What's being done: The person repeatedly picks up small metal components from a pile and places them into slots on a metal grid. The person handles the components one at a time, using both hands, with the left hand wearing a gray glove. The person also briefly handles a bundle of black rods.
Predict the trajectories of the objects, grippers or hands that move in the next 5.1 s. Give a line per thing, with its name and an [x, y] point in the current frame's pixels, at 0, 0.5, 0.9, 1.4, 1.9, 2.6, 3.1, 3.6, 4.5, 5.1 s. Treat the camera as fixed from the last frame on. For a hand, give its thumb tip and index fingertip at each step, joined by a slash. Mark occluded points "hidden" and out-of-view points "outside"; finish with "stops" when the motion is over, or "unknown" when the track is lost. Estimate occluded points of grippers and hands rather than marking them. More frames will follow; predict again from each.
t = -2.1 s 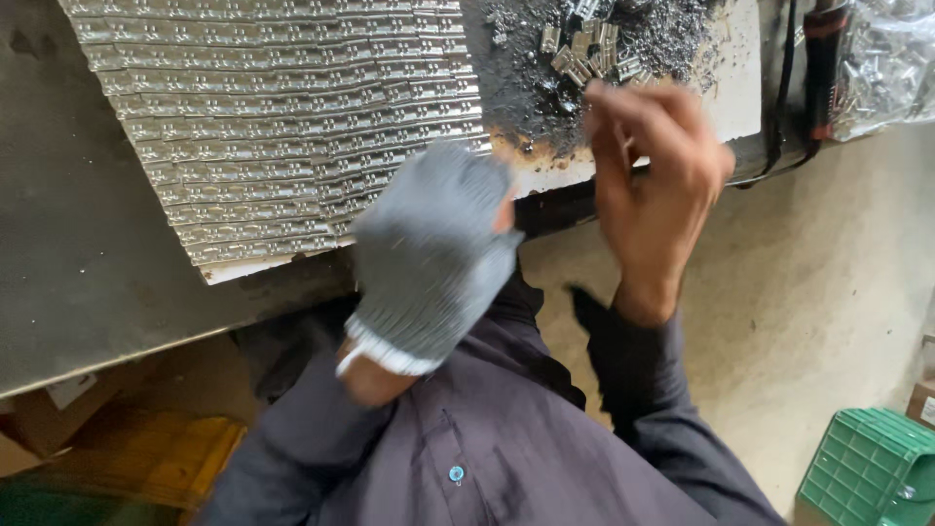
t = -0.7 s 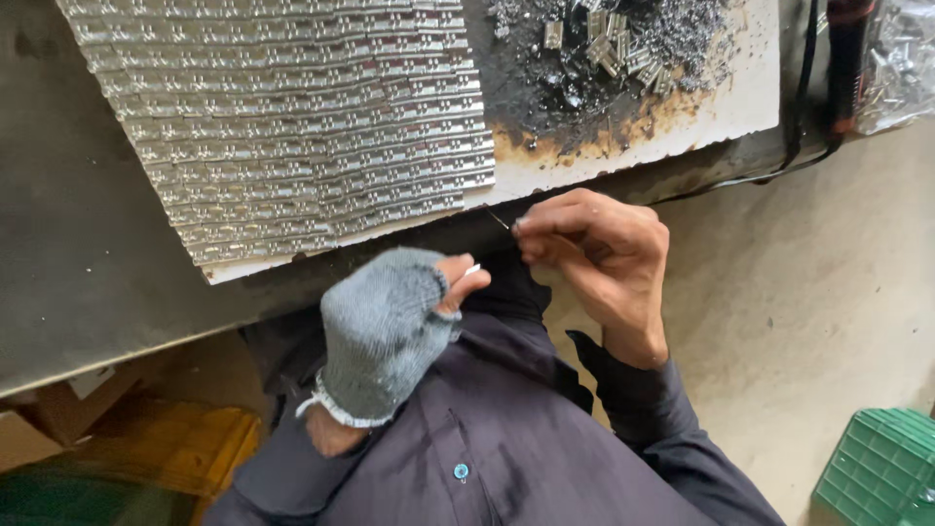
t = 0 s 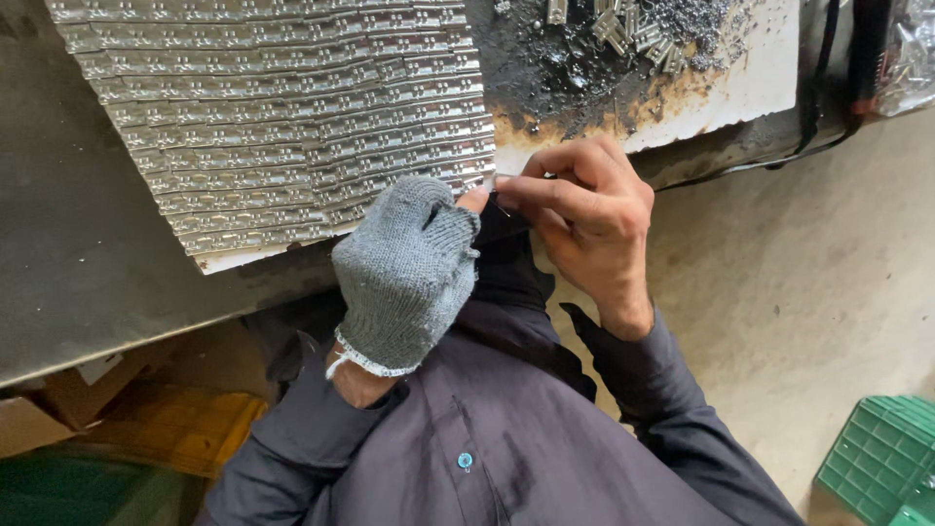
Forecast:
left hand: [462, 232]/[486, 185] [469, 224]/[483, 176] [501, 219]/[501, 177] [528, 283]/[524, 242] [465, 306]/[459, 244] outside outside outside outside outside
right hand: [515, 197]/[506, 177] [515, 203]/[498, 180] [622, 64]/outside outside outside [694, 79]/[692, 61] outside outside outside [652, 89]/[670, 41]

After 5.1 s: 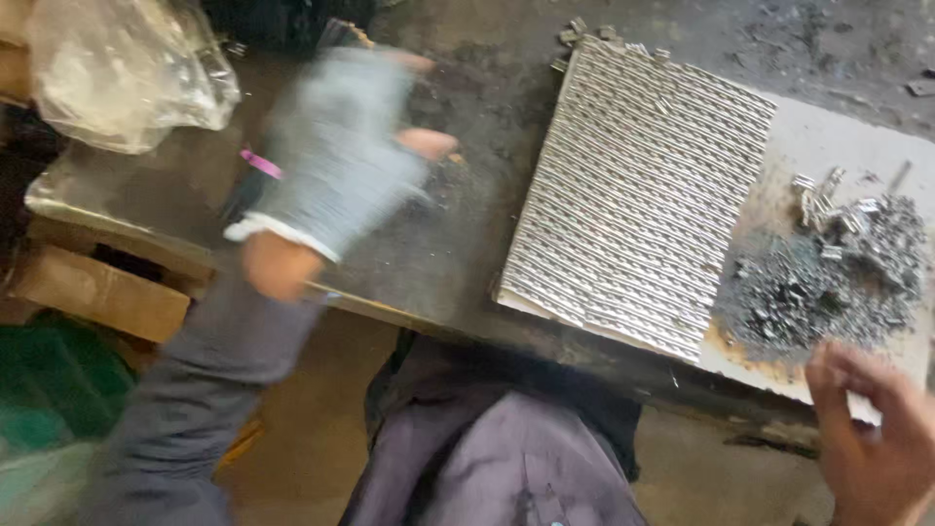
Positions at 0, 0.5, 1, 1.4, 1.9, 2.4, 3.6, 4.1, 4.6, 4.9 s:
bundle of black rods: [260, 161] [314, 118] [367, 204] [429, 178] [427, 163] [456, 184] [488, 200] [505, 210] [510, 239] [501, 229]
pink tie band: [262, 164] [299, 157] [466, 286] [530, 277] [503, 258] [545, 285] [527, 308] [522, 319] [522, 339] [535, 347]
left hand: [434, 150]/[409, 75] [318, 120]/[333, 125] [425, 236]/[425, 153] [506, 214]/[475, 184] [468, 175]/[445, 154] [550, 233]/[512, 217] [534, 226]/[516, 191] [552, 247]/[530, 215] [538, 254]/[529, 227] [542, 277]/[521, 231]
right hand: [814, 364]/[832, 346] [613, 394]/[614, 370] [452, 326]/[489, 254] [496, 327]/[537, 307] [569, 345]/[583, 321] [540, 317]/[560, 299] [546, 332]/[549, 310] [549, 334]/[549, 316] [555, 353]/[547, 343] [570, 367]/[559, 351]

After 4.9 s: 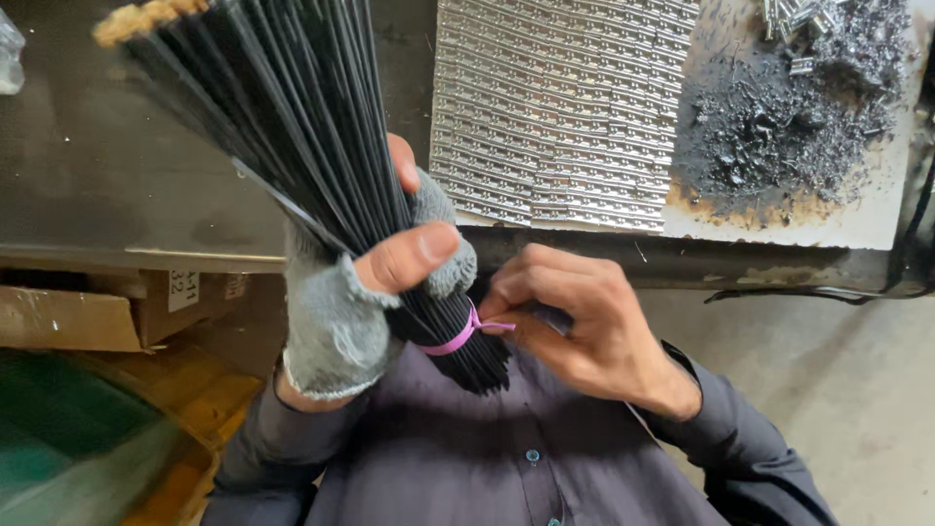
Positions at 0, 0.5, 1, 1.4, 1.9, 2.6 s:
bundle of black rods: [351, 197] [372, 212] [355, 257] [93, 308] [47, 289] [518, 357]
pink tie band: [460, 335] [468, 335] [505, 424] hidden hidden hidden
left hand: [447, 237]/[405, 176] [451, 250]/[416, 201] [395, 278]/[400, 212] [182, 301]/[78, 257] [147, 295]/[133, 242] [580, 401]/[561, 316]
right hand: [519, 321]/[501, 309] [485, 333]/[487, 298] [514, 334]/[514, 306] [352, 454]/[402, 349] outside [535, 463]/[531, 316]

